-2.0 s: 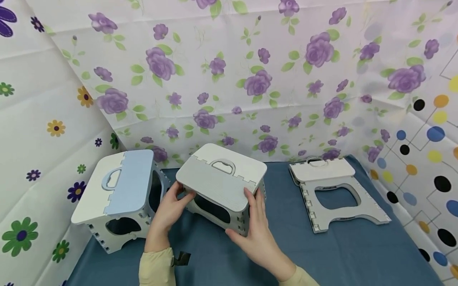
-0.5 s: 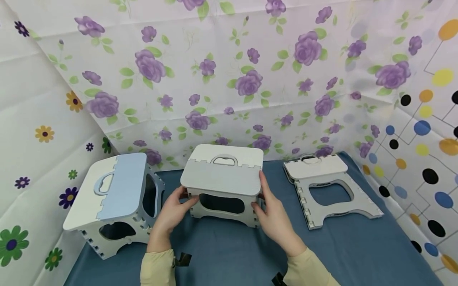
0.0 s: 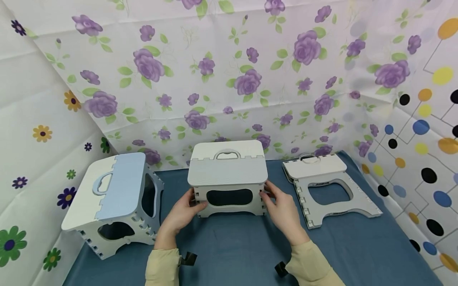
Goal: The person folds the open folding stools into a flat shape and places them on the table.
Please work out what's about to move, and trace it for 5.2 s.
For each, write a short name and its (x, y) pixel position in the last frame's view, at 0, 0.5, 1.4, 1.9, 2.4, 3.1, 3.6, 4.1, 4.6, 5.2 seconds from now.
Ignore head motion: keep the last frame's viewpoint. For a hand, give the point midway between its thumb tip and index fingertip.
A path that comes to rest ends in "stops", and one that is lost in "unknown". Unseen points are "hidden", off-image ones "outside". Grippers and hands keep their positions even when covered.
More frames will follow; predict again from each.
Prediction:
gray and white folding stool: (228, 176) (236, 173) stops
left hand: (202, 192) (210, 190) (213, 194) (216, 196) (216, 194) (215, 195) (216, 196) (217, 201) stops
right hand: (259, 184) (263, 184) (256, 189) (256, 192) stops

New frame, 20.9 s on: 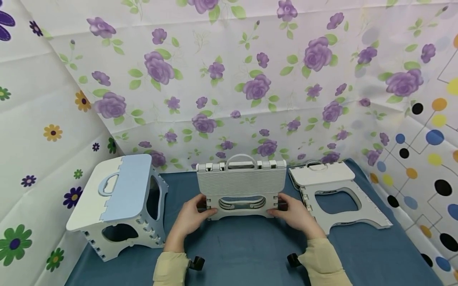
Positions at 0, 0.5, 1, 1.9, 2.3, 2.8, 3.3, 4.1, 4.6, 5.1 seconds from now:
gray and white folding stool: (241, 188) (241, 190) (241, 185) (257, 200) (262, 202) (263, 203) (264, 204) stops
left hand: (213, 202) (214, 203) (215, 206) (226, 213) (230, 213) (234, 209) (234, 210) (236, 212) (235, 211) (221, 199)
right hand: (266, 202) (265, 202) (269, 202) (283, 211) (288, 215) (290, 213) (291, 208) (292, 203) (291, 202) (288, 195)

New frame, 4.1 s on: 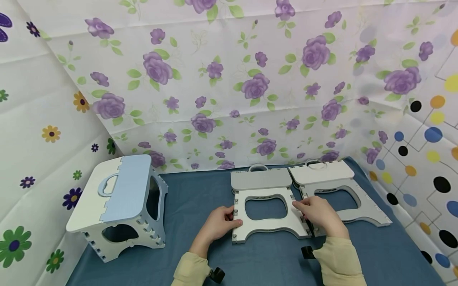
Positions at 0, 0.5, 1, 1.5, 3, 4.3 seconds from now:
blue and white folding stool: (118, 206) (118, 206) (118, 206) (118, 206) (119, 206) (158, 203)
left hand: (236, 212) (235, 210) (221, 198) (166, 206) (104, 232) (128, 213)
right hand: (292, 202) (291, 201) (288, 194) (282, 196) (283, 195) (245, 200)

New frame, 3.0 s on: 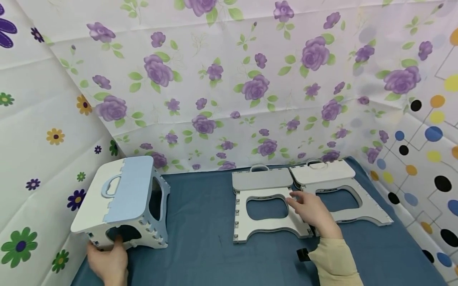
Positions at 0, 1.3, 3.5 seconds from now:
blue and white folding stool: (122, 207) (160, 203) (174, 205)
left hand: (108, 232) (131, 214) (142, 217)
right hand: (284, 195) (246, 200) (209, 206)

